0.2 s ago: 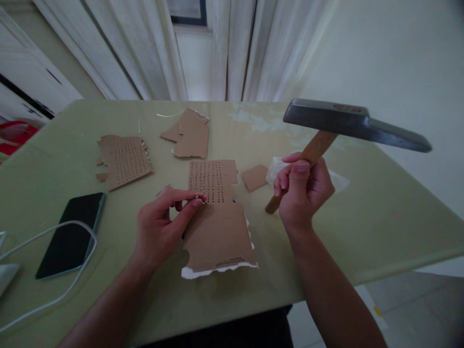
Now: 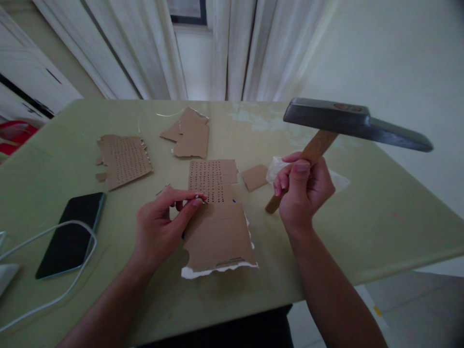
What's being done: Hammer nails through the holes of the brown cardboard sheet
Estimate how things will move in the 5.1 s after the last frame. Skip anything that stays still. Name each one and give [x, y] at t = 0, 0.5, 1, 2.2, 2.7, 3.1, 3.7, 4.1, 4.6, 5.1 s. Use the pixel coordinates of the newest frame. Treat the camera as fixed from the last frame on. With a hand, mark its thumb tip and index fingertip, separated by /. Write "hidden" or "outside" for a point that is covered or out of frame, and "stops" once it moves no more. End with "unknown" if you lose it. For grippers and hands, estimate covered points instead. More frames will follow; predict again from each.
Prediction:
hammer with wooden handle: [325, 138] [325, 138] [324, 138] [238, 187] [242, 183] [239, 184] [236, 198] [237, 191] [280, 137] [317, 150]
small metal nail: [203, 200] [203, 200] [205, 198] [213, 197] [213, 197] [213, 196] [211, 200] [209, 202] [207, 206] [207, 206]
left hand: [198, 198]/[200, 197] [198, 199]/[201, 198] [201, 201]/[204, 200] [208, 198]/[214, 194] [210, 198]/[214, 195] [210, 201]/[214, 195] [213, 214]/[211, 187] [210, 216]/[208, 185] [207, 208]/[201, 177] [202, 207]/[203, 192]
right hand: [300, 159]/[286, 167] [299, 159]/[287, 167] [298, 159]/[286, 167] [243, 203]/[261, 219] [245, 201]/[255, 211] [245, 201]/[254, 207] [240, 210]/[251, 219] [241, 209]/[251, 217] [271, 152]/[268, 164] [300, 161]/[286, 164]

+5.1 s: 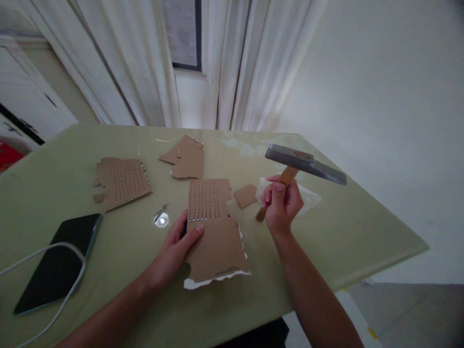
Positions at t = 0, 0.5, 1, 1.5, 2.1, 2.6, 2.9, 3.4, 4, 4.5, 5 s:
hammer with wooden handle: [290, 173] [296, 165] [293, 167] [293, 165] [297, 167] [298, 167] [298, 166] [298, 166] [297, 166] [264, 177] [243, 210]
small metal nail: hidden hidden [163, 203] [192, 190] [211, 213] [212, 214] [213, 214] [213, 214] [217, 217] stops
left hand: [201, 223]/[200, 210] [170, 203]/[164, 203] [160, 205]/[157, 208] [193, 194]/[189, 189] [210, 210]/[210, 213] [211, 212]/[212, 216] [213, 213]/[212, 217] [211, 213]/[211, 216] [215, 215]/[214, 218] [215, 217]/[214, 217] [215, 219]/[216, 221]
right hand: [279, 181]/[270, 184] [284, 176]/[274, 186] [282, 178]/[272, 187] [282, 178]/[272, 187] [284, 178]/[273, 187] [284, 177]/[274, 186] [284, 177]/[273, 186] [284, 177]/[273, 186] [283, 177]/[273, 185] [263, 190]/[260, 202] [251, 220]/[271, 241]

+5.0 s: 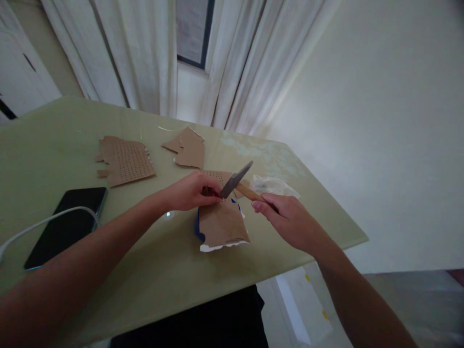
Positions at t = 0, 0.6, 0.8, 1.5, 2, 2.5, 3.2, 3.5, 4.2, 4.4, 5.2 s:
hammer with wooden handle: [247, 192] [254, 184] [250, 192] [241, 200] [256, 179] [279, 158] [286, 162] stops
small metal nail: hidden hidden hidden hidden hidden hidden [154, 188] [154, 186] [175, 176] [203, 166] [226, 200]
left hand: [221, 200]/[220, 202] [219, 201]/[221, 202] [220, 201]/[220, 203] [223, 215]/[218, 200] [220, 198]/[217, 188] [168, 195]/[163, 196] [153, 190]/[148, 189] [152, 189]/[147, 189] [173, 181]/[167, 183] [204, 170]/[202, 165] [226, 199]/[223, 201]
right hand: [254, 199]/[266, 216] [256, 197]/[266, 214] [252, 202]/[267, 218] [245, 209]/[259, 224] [254, 189]/[259, 203] [271, 164]/[261, 174] [278, 170]/[265, 179] stops

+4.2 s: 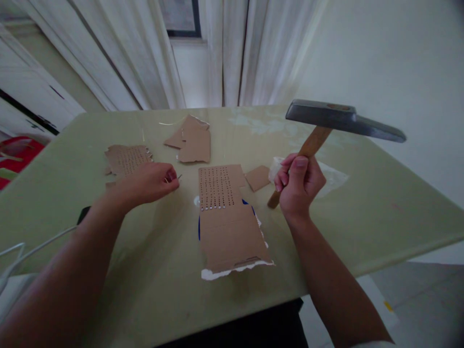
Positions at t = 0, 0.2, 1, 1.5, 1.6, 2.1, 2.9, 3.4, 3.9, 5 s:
hammer with wooden handle: [318, 136] [317, 136] [315, 135] [313, 136] [312, 136] [306, 139] [278, 183] [269, 193] [265, 205] [293, 180]
small metal nail: [179, 177] [196, 164] [234, 203] stops
left hand: [177, 183]/[172, 186] [196, 171]/[196, 162] [231, 202]/[230, 204] [233, 202]/[230, 202] [233, 202]/[230, 202] [233, 204]/[231, 205] [235, 204]/[235, 205] [235, 204]/[237, 206] [234, 202]/[233, 206] [237, 205]/[233, 207]
right hand: [302, 153]/[286, 167] [300, 154]/[285, 168] [299, 155]/[284, 168] [298, 155]/[284, 169] [297, 155]/[284, 169] [293, 157]/[279, 169] [281, 205]/[311, 228] [275, 208]/[305, 232] [276, 218]/[297, 238] [293, 204]/[305, 225]

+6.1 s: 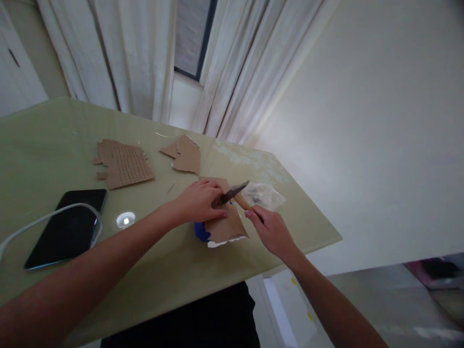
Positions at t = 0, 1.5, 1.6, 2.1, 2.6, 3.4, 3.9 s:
hammer with wooden handle: [243, 203] [278, 172] [277, 172] [266, 173] [268, 172] [268, 173] [259, 171]
small metal nail: [171, 189] [176, 177] [189, 171] [232, 194] [229, 198] stops
left hand: [227, 215]/[221, 202] [171, 180]/[164, 183] [184, 174]/[179, 174] [226, 194]/[224, 194] [225, 198]/[222, 200] stops
right hand: [248, 210]/[254, 224] [273, 179]/[262, 184] [271, 180]/[261, 185] [263, 182]/[255, 186] [265, 181]/[255, 184] [265, 181]/[255, 183] [260, 180]/[251, 184]

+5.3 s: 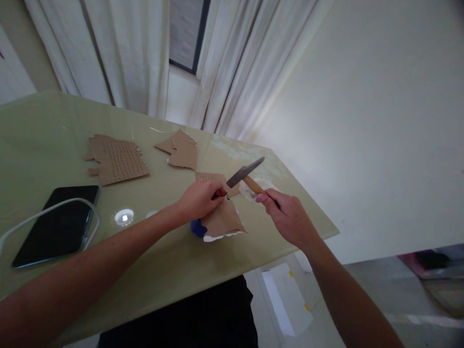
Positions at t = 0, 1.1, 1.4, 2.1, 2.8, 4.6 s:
hammer with wooden handle: [253, 185] [259, 181] [246, 195] [247, 191] [238, 199] [266, 202]
perforated brown cardboard sheet with white torn edge: [219, 208] [219, 208] [219, 208] [219, 208] [219, 208] [229, 204]
left hand: [220, 198]/[223, 198] [227, 212]/[218, 197] [227, 213]/[218, 196] [227, 213]/[218, 197] [227, 212]/[216, 199] [225, 173]/[217, 174]
right hand: [256, 195]/[260, 210] [263, 193]/[262, 204] [255, 200]/[257, 214] [251, 201]/[253, 214] [245, 205]/[251, 220] unknown

